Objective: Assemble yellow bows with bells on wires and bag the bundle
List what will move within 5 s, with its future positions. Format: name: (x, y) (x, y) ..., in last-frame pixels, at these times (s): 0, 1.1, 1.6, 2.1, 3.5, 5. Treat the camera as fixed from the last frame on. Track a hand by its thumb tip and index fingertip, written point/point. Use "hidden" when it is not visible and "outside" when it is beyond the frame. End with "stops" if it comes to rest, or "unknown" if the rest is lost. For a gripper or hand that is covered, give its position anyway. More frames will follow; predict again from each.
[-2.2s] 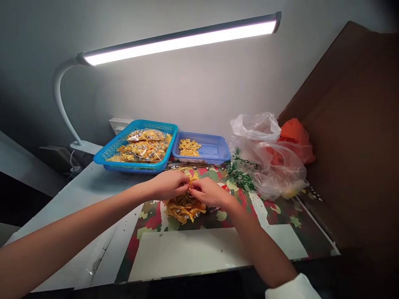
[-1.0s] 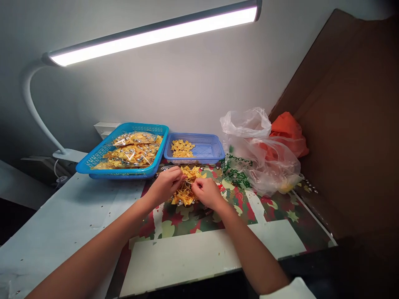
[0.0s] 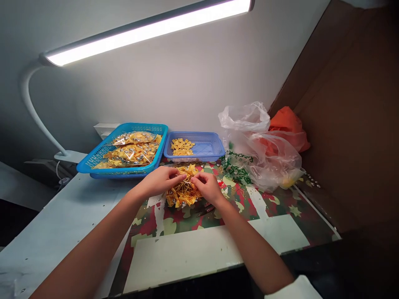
left hand: (186, 176)/(174, 184) (185, 176)/(187, 179) (187, 181)/(188, 179) (187, 182)/(180, 182) (188, 187)/(189, 189) (189, 183)/(184, 184)
right hand: (191, 178)/(193, 185) (189, 178)/(188, 182) (185, 180)/(185, 179) (186, 184)/(188, 179) (188, 181)/(184, 182) (188, 181)/(187, 184)

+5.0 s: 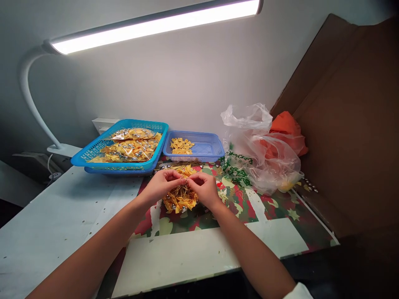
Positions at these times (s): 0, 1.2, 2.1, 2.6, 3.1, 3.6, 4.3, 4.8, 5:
bundle of yellow bows with bells: (181, 193) (182, 194) (183, 194) (182, 192) (182, 192) (182, 188) (181, 188) (183, 185) (190, 182)
left hand: (189, 181)/(183, 182) (188, 183)/(183, 184) (183, 185)/(183, 187) (184, 184)/(179, 190) (182, 182)/(179, 188) (178, 184)/(173, 188) (177, 181)/(174, 184) (177, 179)/(174, 184) (191, 184)/(193, 177)
right hand: (187, 180)/(185, 182) (186, 183)/(183, 186) (185, 185)/(180, 183) (187, 184)/(182, 185) (183, 181)/(185, 180) (192, 178)/(197, 177) (191, 176)/(191, 180) (192, 179)/(194, 182) (223, 196)/(222, 192)

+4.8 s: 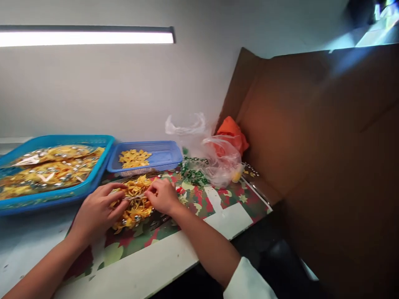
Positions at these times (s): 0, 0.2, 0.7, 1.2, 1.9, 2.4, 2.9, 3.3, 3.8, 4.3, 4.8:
flat clear cellophane bag: hidden hidden hidden hidden hidden hidden hidden (212, 151) (141, 215) outside outside
translucent white shopping bag: (207, 152) (207, 152) (208, 146) (206, 124) (208, 129) (207, 143) (210, 147) (212, 141) (214, 157) stops
yellow thread spool: (238, 174) (238, 174) (238, 174) (238, 174) (232, 168) (229, 175) (239, 169) stops
left hand: (124, 199)/(123, 205) (139, 200)/(142, 192) (206, 187)/(209, 181) (205, 161)/(210, 146) (201, 160)/(211, 152) (202, 186)/(213, 172) (207, 176)/(206, 181) (207, 139)/(207, 142) (88, 180)/(85, 183) outside outside
right hand: (146, 195)/(148, 197) (178, 203)/(177, 199) (247, 201)/(244, 203) (215, 183)/(215, 179) (213, 175)/(212, 171) (232, 164)/(235, 163) (238, 171)/(242, 164) (220, 170)/(219, 158) (194, 217)/(177, 206) outside (136, 268)/(138, 259)

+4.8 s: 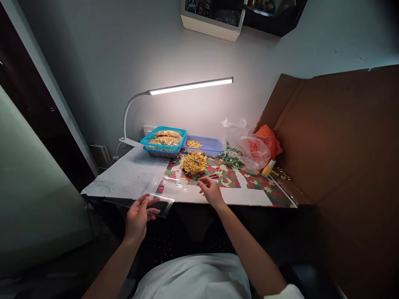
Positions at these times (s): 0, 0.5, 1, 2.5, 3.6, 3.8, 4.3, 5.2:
bundle of yellow bows with bells: (194, 164) (190, 165) (191, 166) (215, 172) stops
flat clear cellophane bag: (147, 189) (163, 192) (164, 185) (168, 186) stops
left hand: (150, 199)/(152, 196) (166, 209)/(169, 200) (176, 189)/(173, 181) (178, 189)/(180, 184) (174, 185)/(176, 182) (170, 181)/(170, 180) (180, 184)/(179, 176) (178, 183)/(181, 176)
right hand: (197, 179)/(196, 181) (191, 161)/(193, 158) (193, 163)/(194, 160) (184, 196)/(178, 192) stops

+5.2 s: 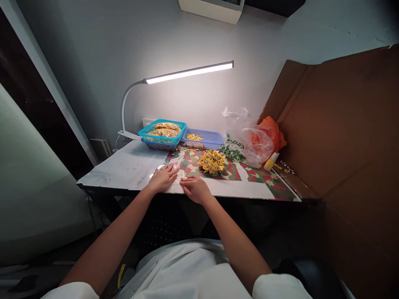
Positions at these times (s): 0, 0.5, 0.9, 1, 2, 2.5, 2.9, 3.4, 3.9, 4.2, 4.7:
flat clear cellophane bag: (167, 177) (167, 177) (170, 177) (170, 177) (170, 177) (174, 161) (178, 151) (184, 161) (183, 165) (178, 175) (171, 173)
left hand: (177, 174)/(179, 168) (176, 173)/(180, 169) (179, 187)/(181, 173) (179, 186)/(182, 176) (174, 174)/(178, 178) (168, 158)/(172, 158) (171, 148)/(172, 152) (185, 156)/(183, 147) (186, 167)/(186, 167) (185, 172)/(185, 166) (183, 177)/(185, 173)
right hand: (183, 186)/(176, 185) (183, 187)/(176, 185) (183, 186)/(177, 186) (183, 187)/(177, 185) (176, 181)/(175, 180) (177, 161)/(176, 152) (186, 145)/(190, 149) (183, 160)/(184, 165) (189, 168)/(192, 165) (185, 173)/(187, 173) (190, 177)/(189, 173)

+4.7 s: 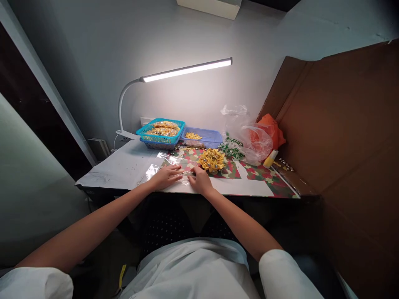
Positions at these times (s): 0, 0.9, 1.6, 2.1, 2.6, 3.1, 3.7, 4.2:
left hand: (183, 177)/(185, 172) (175, 175)/(185, 171) (152, 169)/(152, 158) (166, 175)/(174, 165) (168, 166)/(172, 165) (171, 167)/(173, 163) (172, 166)/(174, 162) (174, 166)/(177, 162)
right hand: (189, 176)/(189, 172) (173, 182)/(171, 182) (157, 184)/(157, 169) (156, 184)/(153, 182) (177, 178)/(169, 179) (209, 159)/(212, 160) (207, 156)/(210, 153) (209, 150)/(208, 153)

